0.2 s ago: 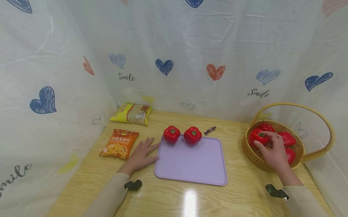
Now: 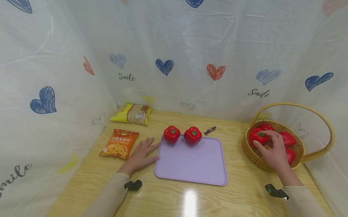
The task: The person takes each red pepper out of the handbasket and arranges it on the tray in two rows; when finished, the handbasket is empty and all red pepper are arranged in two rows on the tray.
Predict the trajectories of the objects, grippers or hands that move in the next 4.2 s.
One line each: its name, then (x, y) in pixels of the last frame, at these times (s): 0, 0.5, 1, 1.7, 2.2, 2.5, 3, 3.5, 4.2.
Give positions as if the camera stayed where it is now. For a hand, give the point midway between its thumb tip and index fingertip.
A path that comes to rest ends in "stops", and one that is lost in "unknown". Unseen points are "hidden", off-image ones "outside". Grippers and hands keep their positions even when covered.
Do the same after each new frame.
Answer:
red bell pepper: (259, 137) (251, 136) (240, 138) (223, 141) (216, 142) stops
right hand: (258, 138) (250, 138) (240, 141) (222, 144) (215, 144) (213, 145) (214, 145) (214, 144) (216, 143)

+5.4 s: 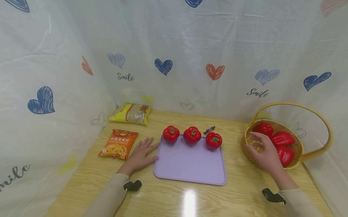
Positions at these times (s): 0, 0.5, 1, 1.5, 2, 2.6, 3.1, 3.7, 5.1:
red bell pepper: (284, 156) (282, 156) (281, 155) (279, 155) (272, 154) (272, 154) (269, 151) (268, 148) (260, 141)
right hand: (248, 141) (267, 141) (277, 143) (278, 145) (270, 145) (269, 149) (268, 149) (266, 146) (262, 142)

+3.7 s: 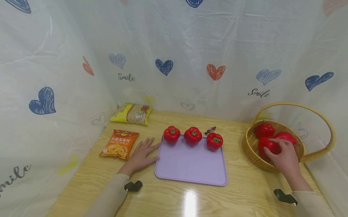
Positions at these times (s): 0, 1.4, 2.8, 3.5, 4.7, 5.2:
red bell pepper: (269, 148) (261, 141) (237, 143) (217, 145) (183, 150) (174, 152)
right hand: (268, 146) (264, 142) (239, 149) (217, 151) (183, 156) (173, 158)

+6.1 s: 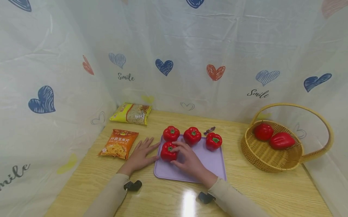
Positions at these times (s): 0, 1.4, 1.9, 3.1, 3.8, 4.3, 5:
right hand: (169, 159) (180, 156) (191, 155) (226, 148) (246, 138) (257, 131) (265, 125)

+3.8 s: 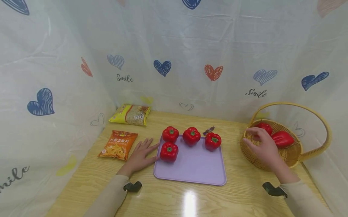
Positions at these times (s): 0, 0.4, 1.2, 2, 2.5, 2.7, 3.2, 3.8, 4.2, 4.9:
red bell pepper: (263, 131) (263, 131) (262, 131) (262, 131) (261, 132) (261, 133) (261, 135) (261, 138) (261, 141) (260, 142)
right hand: (245, 137) (256, 130) (263, 124) (263, 126) (259, 128) (258, 129) (259, 133) (259, 137) (259, 142) (254, 142)

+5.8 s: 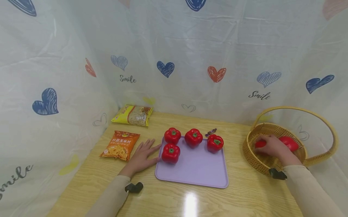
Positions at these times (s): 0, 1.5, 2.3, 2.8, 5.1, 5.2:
red bell pepper: (264, 146) (265, 148) (266, 146) (266, 143) (246, 146) (244, 147)
right hand: (256, 148) (261, 147) (265, 146) (265, 141) (245, 145) (243, 145)

